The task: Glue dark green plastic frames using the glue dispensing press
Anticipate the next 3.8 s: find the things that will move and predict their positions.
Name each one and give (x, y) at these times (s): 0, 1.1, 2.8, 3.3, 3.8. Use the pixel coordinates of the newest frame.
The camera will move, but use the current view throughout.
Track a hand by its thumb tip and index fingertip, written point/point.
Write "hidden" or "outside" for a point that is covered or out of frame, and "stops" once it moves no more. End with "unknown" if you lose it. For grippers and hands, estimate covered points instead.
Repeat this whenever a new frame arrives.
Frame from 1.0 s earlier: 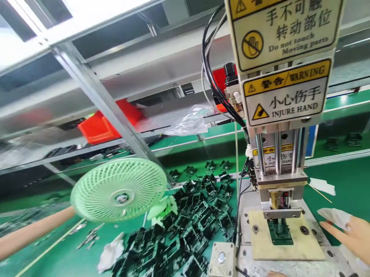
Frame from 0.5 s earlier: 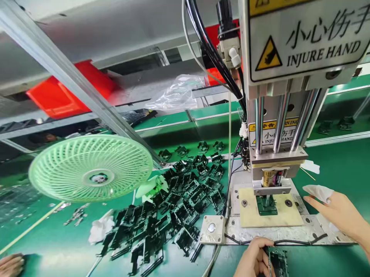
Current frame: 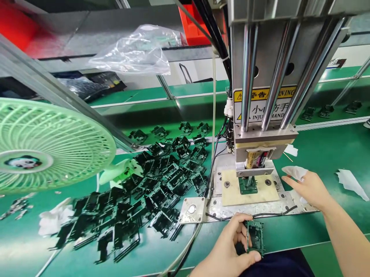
dark green plastic frame: (248, 185) (248, 185) (301, 222) (309, 222) (310, 221)
dark green plastic frame: (254, 236) (255, 238) (249, 201) (247, 183) (247, 183)
white wiping tissue: (295, 173) (296, 173) (316, 203) (335, 210) (330, 212)
left hand: (262, 259)/(252, 222) (262, 260)/(252, 221) (262, 202)/(247, 190) (250, 200)/(236, 167) (205, 236)/(198, 207)
right hand: (284, 176)/(282, 176) (285, 177)/(282, 172) (303, 218)/(298, 210) (315, 231)/(306, 196) (313, 224)/(309, 193)

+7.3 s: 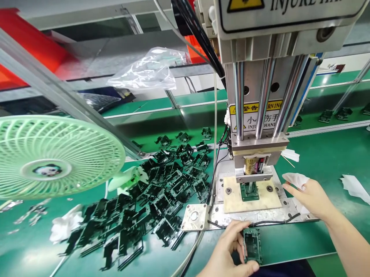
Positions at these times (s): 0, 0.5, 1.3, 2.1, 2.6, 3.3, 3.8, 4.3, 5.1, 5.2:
white wiping tissue: (296, 181) (297, 181) (298, 180) (298, 181) (299, 181) (298, 181) (298, 181) (298, 181) (294, 182) (280, 180)
right hand: (285, 184)/(282, 181) (286, 186)/(283, 181) (286, 186)/(284, 180) (286, 187)/(284, 179) (286, 187)/(285, 179) (286, 187)/(284, 180) (285, 187)/(285, 180) (285, 186)/(284, 181) (280, 192)/(277, 181) (266, 199)/(263, 181)

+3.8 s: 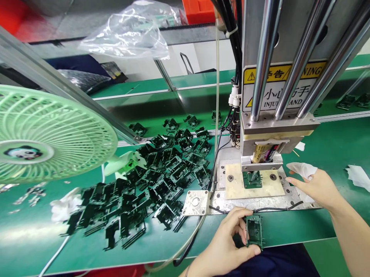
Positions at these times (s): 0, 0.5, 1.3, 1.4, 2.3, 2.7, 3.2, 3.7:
dark green plastic frame: (252, 179) (252, 179) (252, 179) (252, 179) (292, 205) (317, 221) (320, 219) (298, 270)
dark green plastic frame: (254, 232) (253, 232) (254, 233) (255, 233) (254, 191) (251, 174) stops
white wiping tissue: (302, 170) (302, 171) (298, 171) (284, 169) (320, 195) (344, 213) (347, 215) (319, 241)
left hand: (261, 254)/(254, 215) (259, 252)/(254, 215) (261, 253)/(250, 215) (262, 255)/(251, 216) (266, 194)/(250, 179) (256, 191)/(241, 162) (218, 222)/(206, 196) outside/(290, 232)
right hand: (289, 176)/(287, 169) (289, 175)/(287, 170) (283, 181)/(280, 170) (269, 187)/(266, 169) unknown

